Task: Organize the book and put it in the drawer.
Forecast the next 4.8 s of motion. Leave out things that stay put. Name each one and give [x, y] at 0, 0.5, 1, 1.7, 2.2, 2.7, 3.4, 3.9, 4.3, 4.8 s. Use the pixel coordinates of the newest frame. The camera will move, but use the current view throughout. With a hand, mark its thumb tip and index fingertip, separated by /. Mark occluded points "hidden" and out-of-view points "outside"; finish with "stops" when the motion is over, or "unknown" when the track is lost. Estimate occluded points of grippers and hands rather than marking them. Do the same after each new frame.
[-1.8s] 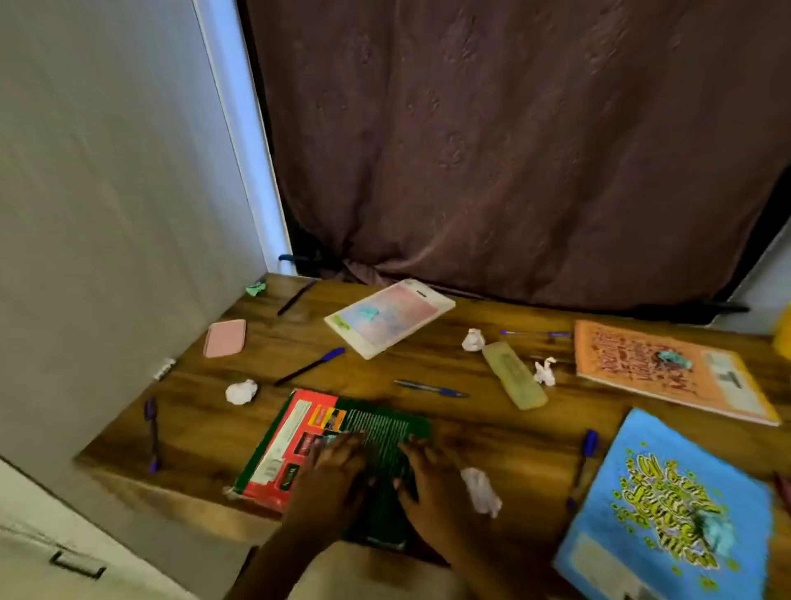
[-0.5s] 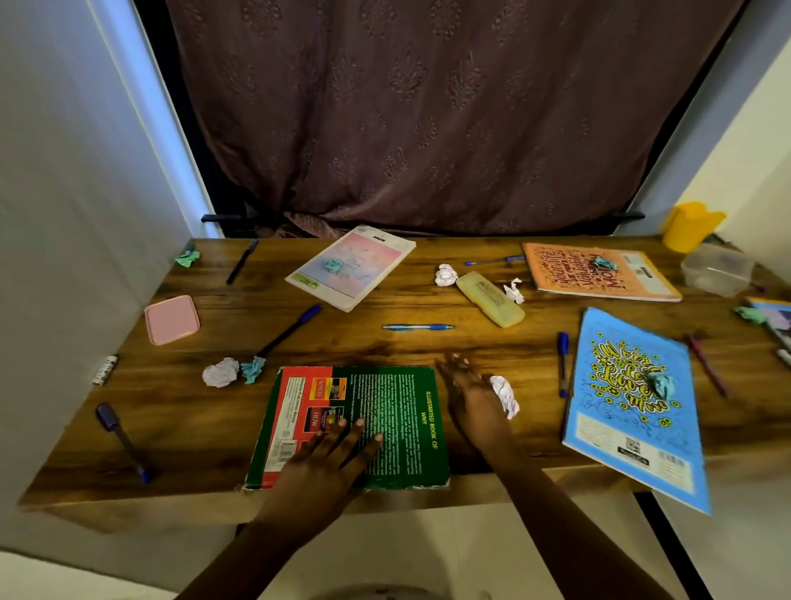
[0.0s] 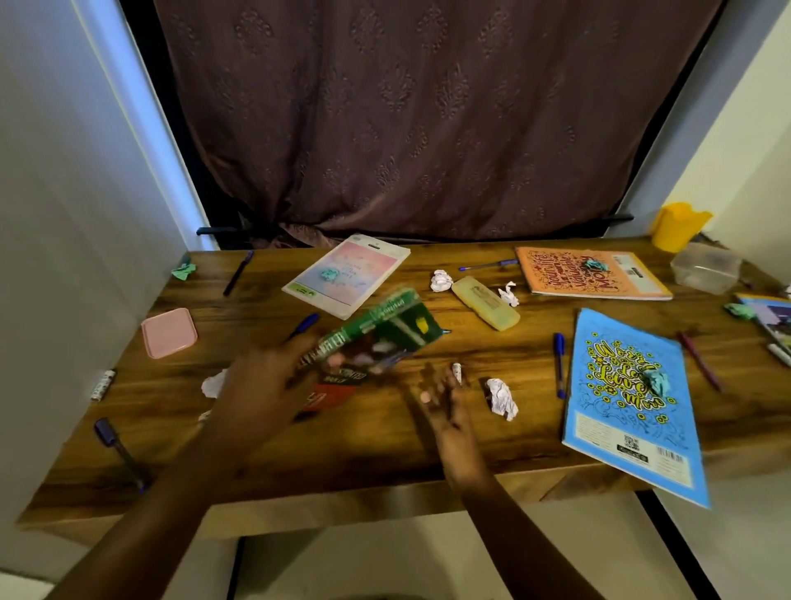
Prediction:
green and red WHY book: [346, 356] [361, 440] [356, 414] [251, 413] stops
blue Alpine notebook: [633, 398] [633, 398] [633, 398] [634, 394] [672, 378] [726, 304] [689, 386] [720, 321] stops
orange notebook with car cover: [591, 273] [591, 273] [591, 273] [591, 273] [591, 273] [591, 273] [591, 273] [577, 278] [571, 280] [565, 284]
crumpled teal paper ball: [595, 265] [595, 265] [595, 265] [595, 265] [595, 265] [595, 265] [595, 265] [593, 262] [619, 269] [651, 279]
left hand: [332, 354]/[336, 338] [330, 414]/[310, 393] [368, 407]/[330, 369] [691, 454]/[649, 393] [690, 447]/[710, 413] [716, 300]/[692, 291] [669, 425]/[624, 420] [591, 297]/[575, 278] [592, 295]/[568, 283] [590, 295]/[568, 281]
right hand: [421, 399]/[439, 366] [398, 419]/[409, 395] [391, 389]/[397, 362] [656, 391]/[637, 374] [698, 359]/[675, 341] [697, 323]/[677, 310] [656, 413]/[663, 389] [615, 280]/[605, 256] [647, 290]/[656, 280] [612, 275]/[609, 252]

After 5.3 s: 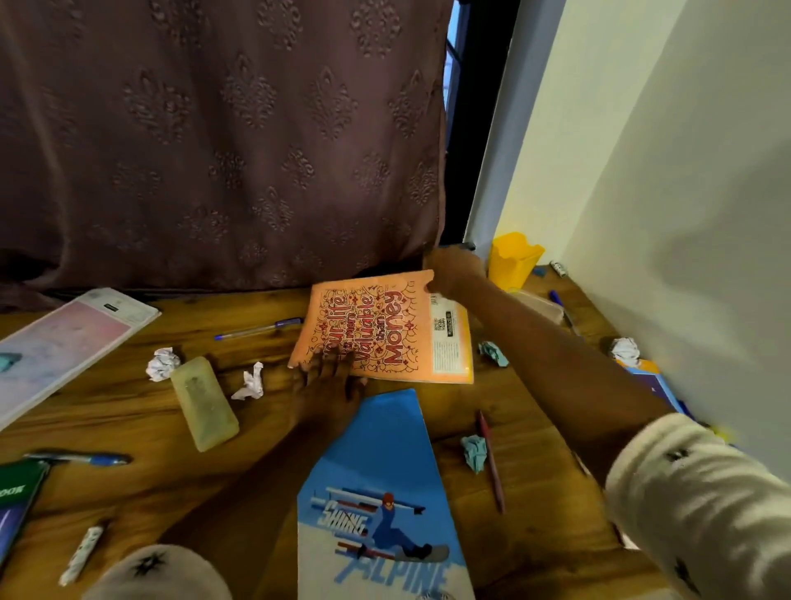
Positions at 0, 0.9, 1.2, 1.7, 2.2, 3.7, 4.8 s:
blue Alpine notebook: [381, 513] [381, 513] [420, 486] [434, 496] outside hidden hidden
orange notebook with car cover: [386, 328] [364, 508] [366, 506] [370, 519] [363, 440] [369, 355] [369, 355]
orange-edged notebook with landscape cover: [655, 384] [655, 384] [655, 384] [655, 384] [655, 384] [599, 433] [685, 414]
left hand: [363, 375]/[349, 347] [328, 562]/[296, 498] [312, 549]/[277, 485] [328, 575]/[290, 518] [314, 475]/[295, 439] [674, 553]/[647, 496] [704, 406]/[677, 378]
right hand: [430, 280]/[431, 266] outside/[364, 553] [426, 557]/[439, 510] [413, 581]/[443, 513] [415, 492]/[425, 459] [719, 505]/[730, 487] outside

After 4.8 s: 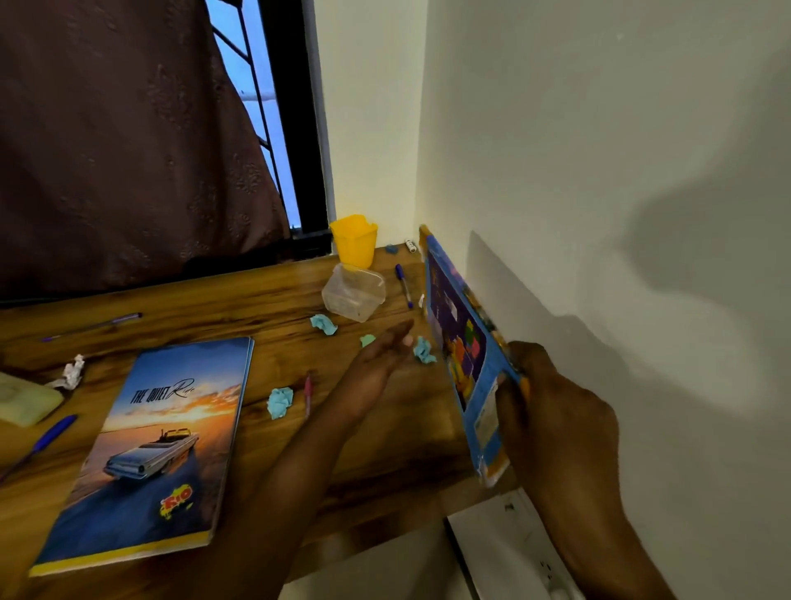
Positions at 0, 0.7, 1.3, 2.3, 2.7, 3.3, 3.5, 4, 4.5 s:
orange-edged notebook with landscape cover: [467, 353] [177, 389] [183, 454] [183, 410] stops
left hand: [411, 333]/[413, 316] [115, 379]/[113, 344] [112, 457]/[92, 428] outside outside outside outside outside outside
right hand: [499, 368]/[505, 349] [207, 375]/[211, 360] [203, 450]/[230, 417] [18, 431]/[7, 394] outside outside outside outside outside

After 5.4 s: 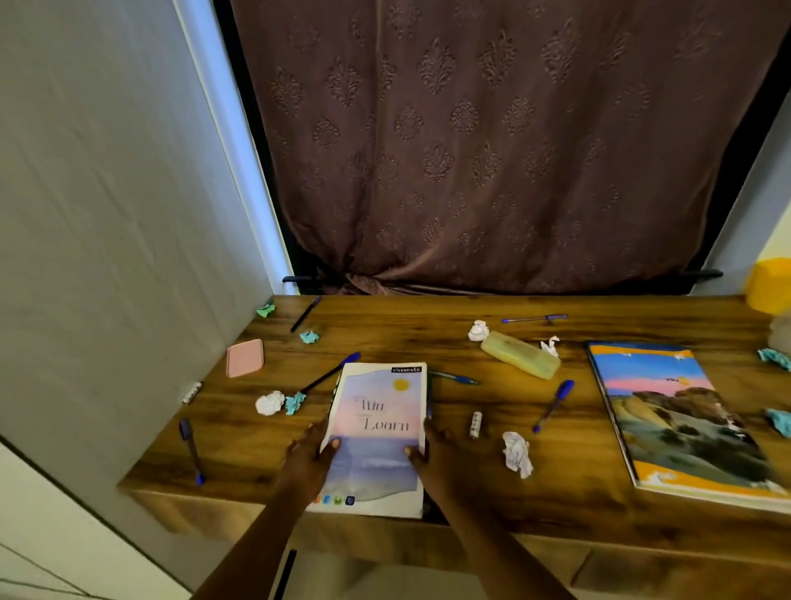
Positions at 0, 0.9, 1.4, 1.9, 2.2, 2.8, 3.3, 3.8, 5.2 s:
orange-edged notebook with landscape cover: [680, 421] [680, 421] [680, 421] [680, 421] [680, 421] [680, 421] [680, 421] [656, 411] outside
pastel Win Learn notebook: [374, 437] [353, 412] stops
wooden drawer: [692, 575] [692, 575] outside outside outside outside outside outside outside
left hand: [340, 435]/[330, 420] outside [685, 586]/[701, 583] outside outside outside outside [698, 477]/[639, 448] outside
right hand: [396, 433]/[421, 415] outside outside outside outside outside outside outside outside

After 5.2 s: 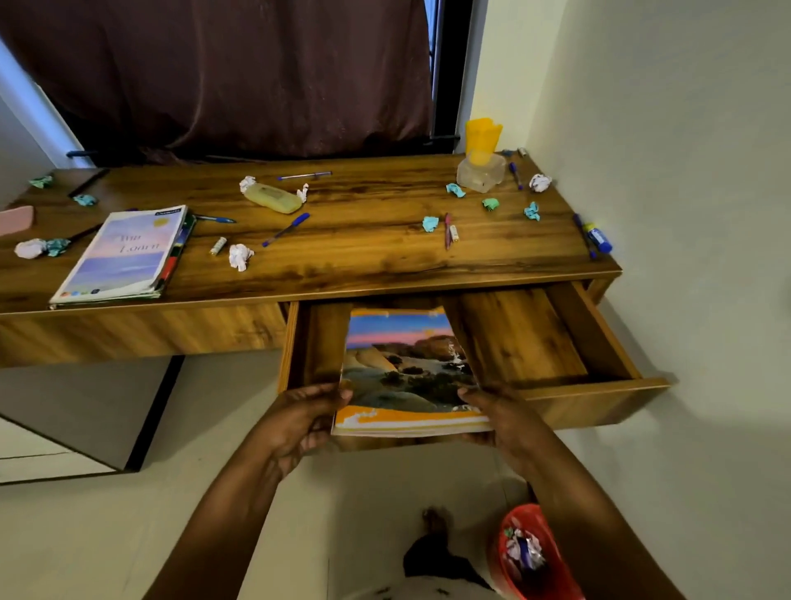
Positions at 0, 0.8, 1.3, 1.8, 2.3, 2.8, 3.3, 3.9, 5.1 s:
green and red WHY book: [177, 254] [177, 254] [177, 254] [177, 254] [177, 254] [177, 254] [181, 241] [170, 278] [268, 332]
orange-edged notebook with landscape cover: [405, 369] [451, 350] [454, 352] [536, 340] stops
pastel Win Learn notebook: [124, 254] [124, 254] [124, 254] [124, 254] [124, 254] [124, 254] [150, 265] [133, 298] [344, 353]
wooden drawer: [488, 411] [488, 411] [473, 397] [465, 407] [279, 299] stops
left hand: [349, 397]/[356, 392] [420, 369]/[411, 371] [404, 382]/[394, 393] [408, 386]/[393, 392] [398, 377]/[394, 365] [220, 319]/[221, 310] [101, 270]/[79, 267] [72, 299]/[73, 314] [286, 329]/[292, 340]
right hand: [457, 389]/[460, 387] [494, 363]/[503, 357] [420, 376]/[409, 342] [498, 361]/[488, 338] [438, 370]/[440, 346] [258, 322]/[253, 312] [137, 272]/[158, 252] [139, 285]/[166, 286] [401, 361]/[399, 365]

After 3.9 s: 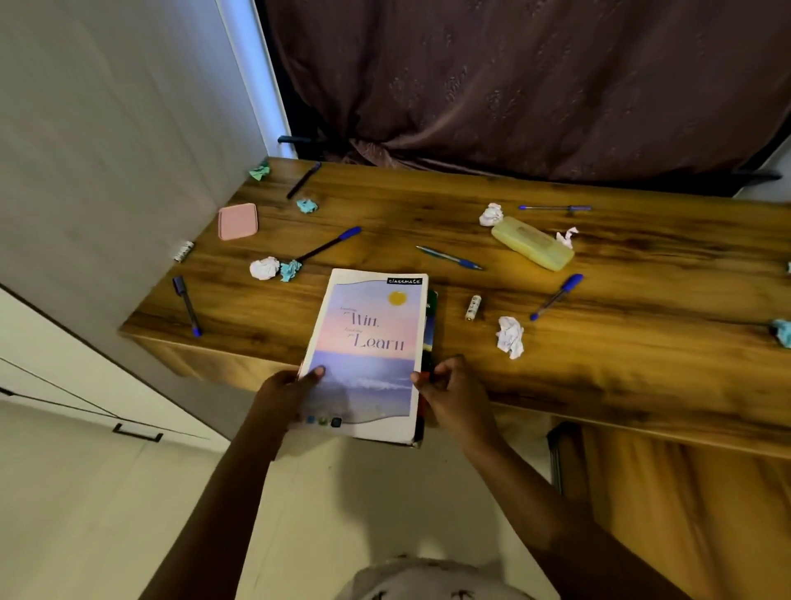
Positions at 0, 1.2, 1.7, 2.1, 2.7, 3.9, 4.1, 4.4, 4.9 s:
green and red WHY book: [426, 353] outside [749, 539] [725, 534] [691, 515] outside outside [724, 557] outside
pastel Win Learn notebook: [365, 354] outside outside outside [781, 542] [770, 538] [767, 535] outside outside
wooden drawer: [686, 520] [686, 520] [686, 520] outside outside outside outside outside outside
left hand: [326, 367]/[317, 378] outside outside/[757, 539] outside outside outside outside outside outside
right hand: [410, 373]/[433, 373] outside outside outside [697, 586]/[688, 508] [681, 480]/[675, 429] [693, 458]/[698, 425] [700, 482]/[711, 434] outside

